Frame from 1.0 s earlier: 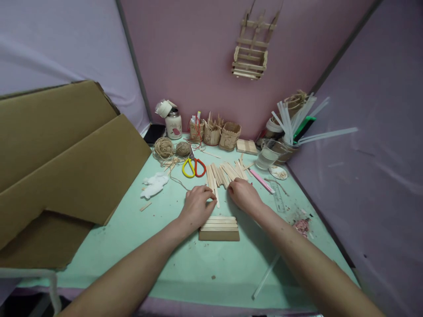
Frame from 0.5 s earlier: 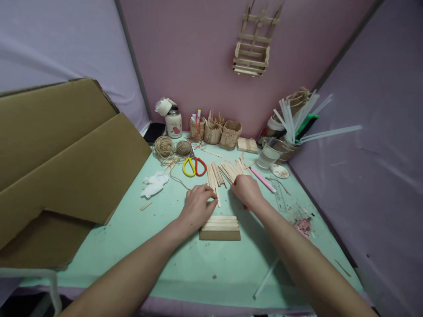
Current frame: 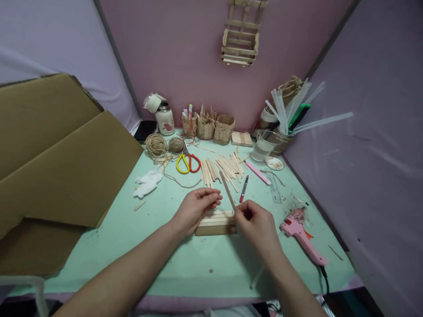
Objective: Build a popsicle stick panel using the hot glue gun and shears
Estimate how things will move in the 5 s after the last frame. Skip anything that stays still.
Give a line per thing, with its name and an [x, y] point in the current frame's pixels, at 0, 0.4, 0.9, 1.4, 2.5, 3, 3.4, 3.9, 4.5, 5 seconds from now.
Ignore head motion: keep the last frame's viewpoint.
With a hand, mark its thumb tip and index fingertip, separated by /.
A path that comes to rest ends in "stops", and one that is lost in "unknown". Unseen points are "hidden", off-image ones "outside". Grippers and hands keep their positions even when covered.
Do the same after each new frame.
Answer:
pink hot glue gun: [299, 233] [299, 233] [299, 230] [298, 227] [260, 228] [259, 227] [260, 228] [252, 236] [250, 239] [248, 241]
wooden popsicle stick: [228, 192] [219, 202] [212, 195] [209, 194] [213, 213] [214, 214] [214, 214] [211, 202] [209, 200] [208, 197]
left hand: [221, 194]/[220, 192] [225, 197]/[218, 197] [212, 187]/[210, 187] [208, 187]/[209, 185] [216, 211]/[219, 209] [216, 213]/[219, 210] [216, 213]/[219, 209] [213, 199]/[213, 196] [213, 196]/[212, 193] [211, 193]/[210, 191]
right hand: [236, 210]/[237, 217] [231, 216]/[228, 222] [288, 226]/[294, 221] [295, 227]/[300, 224] [262, 239]/[244, 230] [264, 240]/[246, 232] [264, 240]/[247, 234] [257, 250]/[242, 246] [255, 252]/[241, 249] [252, 257]/[242, 250]

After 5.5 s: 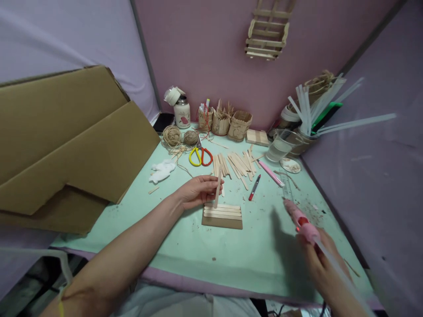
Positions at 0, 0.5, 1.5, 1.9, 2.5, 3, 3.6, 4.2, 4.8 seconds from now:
pink hot glue gun: [303, 225] [312, 237] stops
wooden popsicle stick: [218, 188] [228, 214] [222, 221] stops
left hand: [222, 184]/[223, 182] [228, 214]/[230, 220] [200, 217]/[203, 214] [204, 217]/[206, 218] [205, 217]/[206, 219] [205, 217]/[207, 218] [203, 218]/[206, 216] [215, 233]/[221, 220] [213, 233]/[217, 217]
right hand: [300, 234]/[294, 228] [299, 234]/[300, 221] [243, 221]/[241, 221] [242, 221]/[241, 221] [243, 220]/[241, 220] [246, 220]/[242, 222] [248, 221]/[244, 221] [254, 230]/[248, 219] [240, 230]/[233, 220]

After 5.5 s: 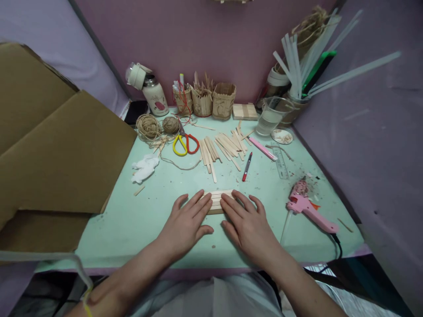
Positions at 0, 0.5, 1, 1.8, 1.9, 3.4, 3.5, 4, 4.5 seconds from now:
pink hot glue gun: [305, 207] [305, 207] [305, 207] [305, 207] [305, 207] [303, 206] [302, 205] [318, 193] [269, 196]
wooden popsicle stick: hidden hidden hidden hidden [228, 157] [212, 176] [212, 176] [214, 183] [218, 187]
left hand: [214, 225]/[214, 201] [204, 220]/[204, 202] [198, 204]/[203, 194] [211, 169]/[213, 171] [210, 168]/[213, 171] [215, 168]/[214, 167] [215, 169]/[215, 169] [217, 175]/[216, 174] [219, 186]/[222, 183]
right hand: [223, 218]/[219, 201] [229, 218]/[226, 202] [247, 217]/[242, 205] [237, 163]/[239, 164] [241, 163]/[240, 166] [304, 210]/[311, 201] [302, 207]/[308, 199] [315, 200]/[297, 194] [269, 212]/[252, 202]

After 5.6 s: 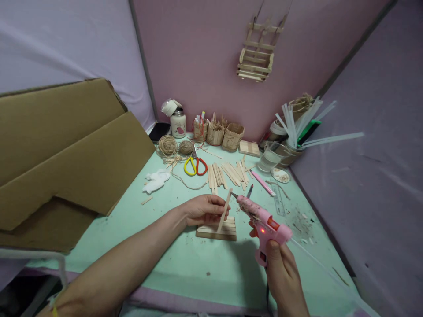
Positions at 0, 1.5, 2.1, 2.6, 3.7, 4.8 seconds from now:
pink hot glue gun: [265, 225] [255, 235] [251, 236] [297, 239] [304, 243] [304, 243]
wooden popsicle stick: [225, 211] [219, 203] [218, 197] [218, 194] [222, 253] [219, 235]
left hand: [227, 210]/[228, 209] [224, 197]/[221, 194] [221, 195]/[219, 192] [221, 190]/[220, 188] [213, 255]/[218, 250] [200, 233]/[204, 234]
right hand: [266, 236]/[251, 227] [257, 247]/[246, 247] [254, 251]/[243, 241] [295, 248]/[285, 237] [238, 254]/[235, 252] [239, 236]/[236, 238]

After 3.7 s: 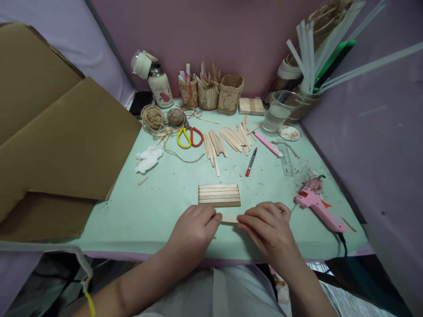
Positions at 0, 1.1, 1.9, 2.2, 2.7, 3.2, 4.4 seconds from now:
wooden popsicle stick: [225, 220] [220, 204] stops
left hand: [215, 223]/[220, 218] [200, 205]/[204, 205] [203, 205]/[205, 190] [203, 206]/[205, 191] [203, 205]/[205, 191] [200, 206]/[203, 187] [200, 203]/[205, 188]
right hand: [240, 220]/[237, 219] [241, 203]/[238, 205] [240, 203]/[239, 207] [240, 202]/[240, 207] [238, 203]/[240, 209] [247, 208]/[245, 205] [240, 206]/[238, 210]

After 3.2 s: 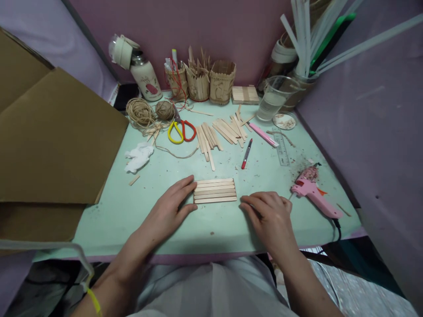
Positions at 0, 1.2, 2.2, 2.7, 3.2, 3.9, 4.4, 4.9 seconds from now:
left hand: [196, 204]/[198, 183] [195, 200]/[200, 184] [214, 223]/[207, 183] [216, 239]/[208, 189] [203, 201]/[205, 182] [204, 203]/[207, 179] [209, 194]/[205, 178] [212, 197]/[204, 176]
right hand: [244, 202]/[241, 199] [236, 201]/[235, 204] [221, 218]/[230, 183] [218, 224]/[224, 190] [233, 198]/[231, 182] [229, 202]/[231, 182] [237, 187]/[234, 172] [238, 189]/[238, 169]

